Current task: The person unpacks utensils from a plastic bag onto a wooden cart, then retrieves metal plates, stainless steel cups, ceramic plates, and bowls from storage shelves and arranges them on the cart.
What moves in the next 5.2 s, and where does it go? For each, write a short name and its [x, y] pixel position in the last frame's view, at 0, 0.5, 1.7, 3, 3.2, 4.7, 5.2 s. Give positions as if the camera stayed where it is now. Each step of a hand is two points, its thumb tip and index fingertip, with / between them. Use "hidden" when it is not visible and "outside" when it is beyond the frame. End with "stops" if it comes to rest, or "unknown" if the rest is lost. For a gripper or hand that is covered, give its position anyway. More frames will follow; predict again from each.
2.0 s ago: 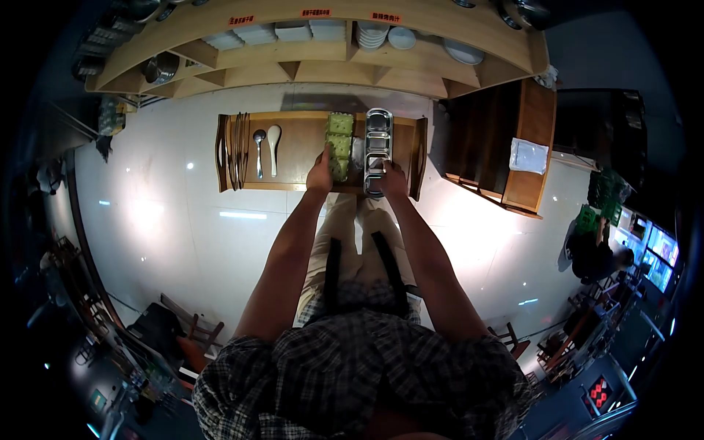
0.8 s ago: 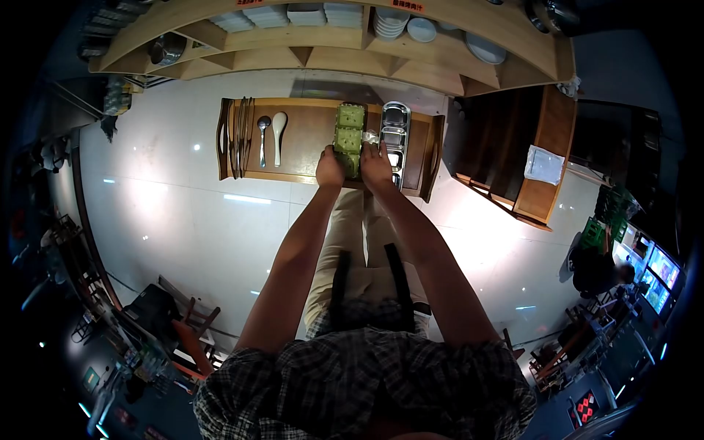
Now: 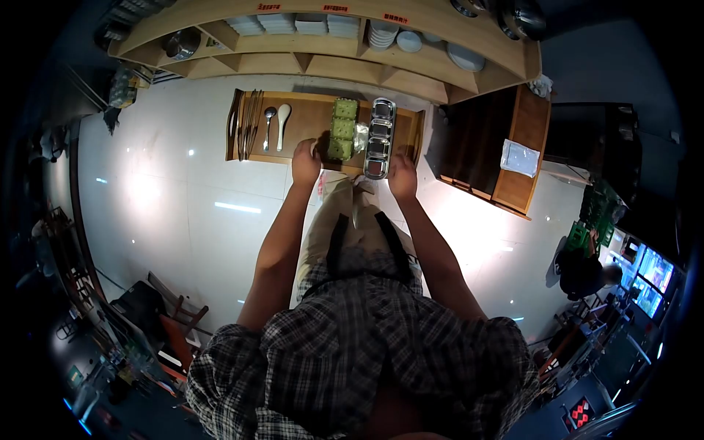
round steel plate: [183, 42] [183, 42] [183, 42] [183, 42] [180, 42] [170, 74] [173, 73]
left hand: [315, 150]/[312, 139] [271, 160]/[273, 149] [136, 127]/[133, 106] [165, 87]/[169, 78] [176, 83]/[178, 75] [168, 83]/[169, 77] [170, 81]/[172, 77]
right hand: [394, 167]/[392, 159] [344, 155]/[347, 151] [180, 108]/[178, 97] [181, 67]/[179, 56] [181, 59]/[178, 50] [176, 77]/[170, 74] [185, 53]/[184, 50]

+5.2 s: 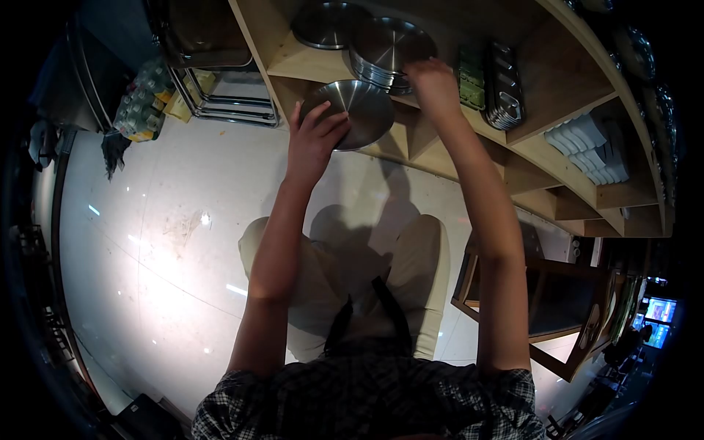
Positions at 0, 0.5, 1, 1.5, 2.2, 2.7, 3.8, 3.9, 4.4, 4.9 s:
round steel plate: [347, 114] [352, 114] [367, 128] [407, 155] [493, 188] hidden outside outside [562, 358] hidden
round steel plate: [393, 45] [400, 48] [386, 100] [408, 121] [572, 127] hidden hidden hidden [575, 369] hidden
left hand: [334, 135]/[347, 123] [340, 136]/[348, 127] [354, 148]/[359, 142] [387, 176]/[384, 177] [446, 241]/[467, 203] unknown
right hand: [413, 81]/[410, 72] [422, 85]/[423, 83] [421, 136]/[417, 128] [440, 118]/[430, 118] [517, 323]/[524, 253] unknown

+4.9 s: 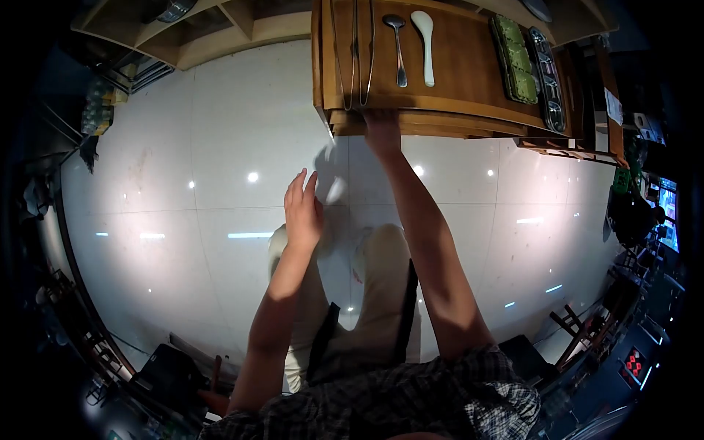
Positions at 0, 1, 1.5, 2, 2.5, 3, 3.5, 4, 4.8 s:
left hand: [310, 201]/[313, 174] [133, 276]/[122, 236] [53, 242]/[50, 223] [40, 136]/[40, 115] unknown
right hand: [369, 123]/[363, 107] [313, 252]/[294, 198] [110, 202]/[104, 173] [116, 61]/[121, 45] unknown

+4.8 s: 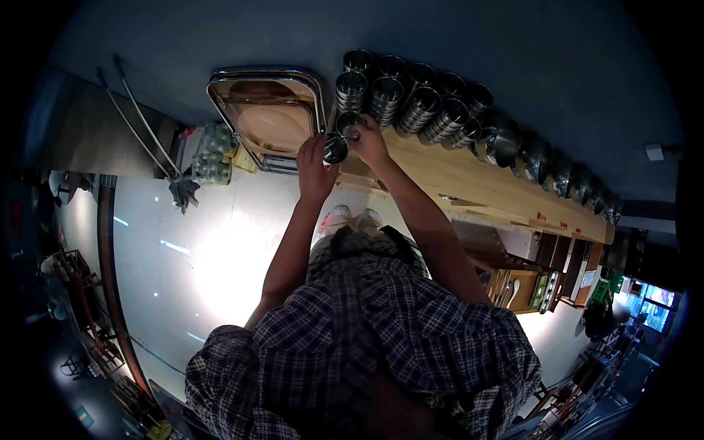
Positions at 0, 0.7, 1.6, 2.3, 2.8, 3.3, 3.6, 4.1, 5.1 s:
stainless steel cup: [333, 148] [357, 148] [446, 228] [482, 354] [520, 354] [542, 341] [546, 341] [536, 339] [502, 323]
stainless steel cup: [350, 124] [361, 144] [458, 241] [488, 371] [527, 365] [550, 352] [554, 351] [546, 349] [510, 330]
left hand: [335, 163]/[325, 136] [356, 164]/[338, 129] [438, 240]/[460, 225] [477, 367]/[500, 358] [518, 365]/[534, 361] [542, 352]/[557, 344] [544, 354]/[558, 347] [538, 354]/[548, 344] [505, 333]/[508, 329]
right hand: [346, 144]/[352, 133] [356, 161]/[377, 127] [443, 240]/[476, 240] [481, 373]/[501, 370] [522, 363]/[534, 365] [542, 355]/[558, 350] [546, 356]/[562, 347] [538, 355]/[553, 343] [508, 337]/[508, 334]

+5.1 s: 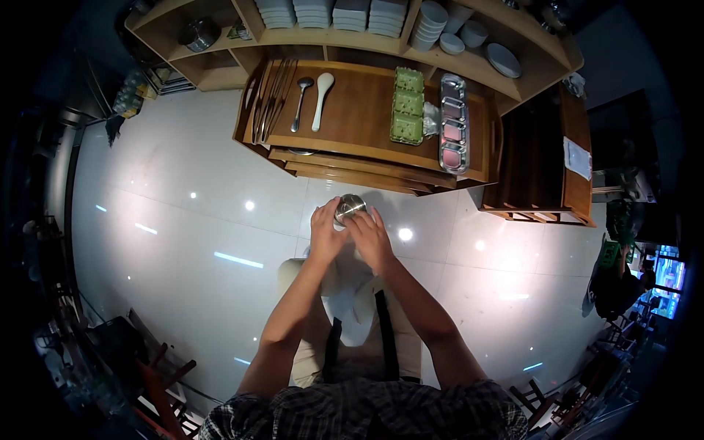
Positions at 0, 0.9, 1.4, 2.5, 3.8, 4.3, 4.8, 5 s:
stainless steel cup: [350, 211] [355, 189] [359, 155] hidden hidden hidden hidden hidden
stainless steel cup: [351, 208] [360, 187] [362, 153] hidden hidden hidden hidden hidden
left hand: [348, 225]/[337, 198] [341, 206]/[329, 185] [334, 194]/[327, 179] [333, 194]/[327, 177] [150, 296]/[153, 295] [105, 227]/[109, 225] [119, 108]/[124, 94] [128, 73]/[135, 59]
right hand: [354, 234]/[347, 220] [357, 202]/[351, 193] [359, 162]/[357, 153] [343, 185]/[347, 175] [325, 293]/[320, 272] [173, 226]/[170, 216] [201, 98]/[205, 93] [206, 62]/[210, 58]

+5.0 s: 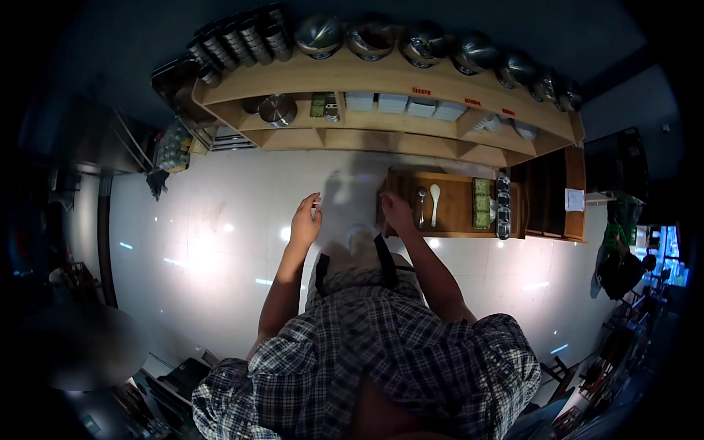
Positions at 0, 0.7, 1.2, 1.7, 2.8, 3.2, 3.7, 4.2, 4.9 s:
wooden tiered cart: [453, 205] [453, 205] [453, 205] [451, 205] [426, 215] [421, 219] [420, 227] stops
left hand: [318, 209]/[318, 195] [397, 177]/[409, 163] [490, 250]/[502, 236] [517, 225]/[521, 208] [518, 222]/[517, 207] [515, 217]/[512, 206] [527, 188]/[527, 178] [521, 169]/[523, 162] [517, 164]/[521, 155]
right hand: [383, 201]/[382, 195] [460, 247]/[467, 241] [521, 269]/[535, 260] [531, 233]/[533, 220] [521, 209]/[517, 198] [518, 206]/[514, 196] [526, 171]/[526, 162] [526, 141]/[525, 136] [529, 143]/[528, 139]

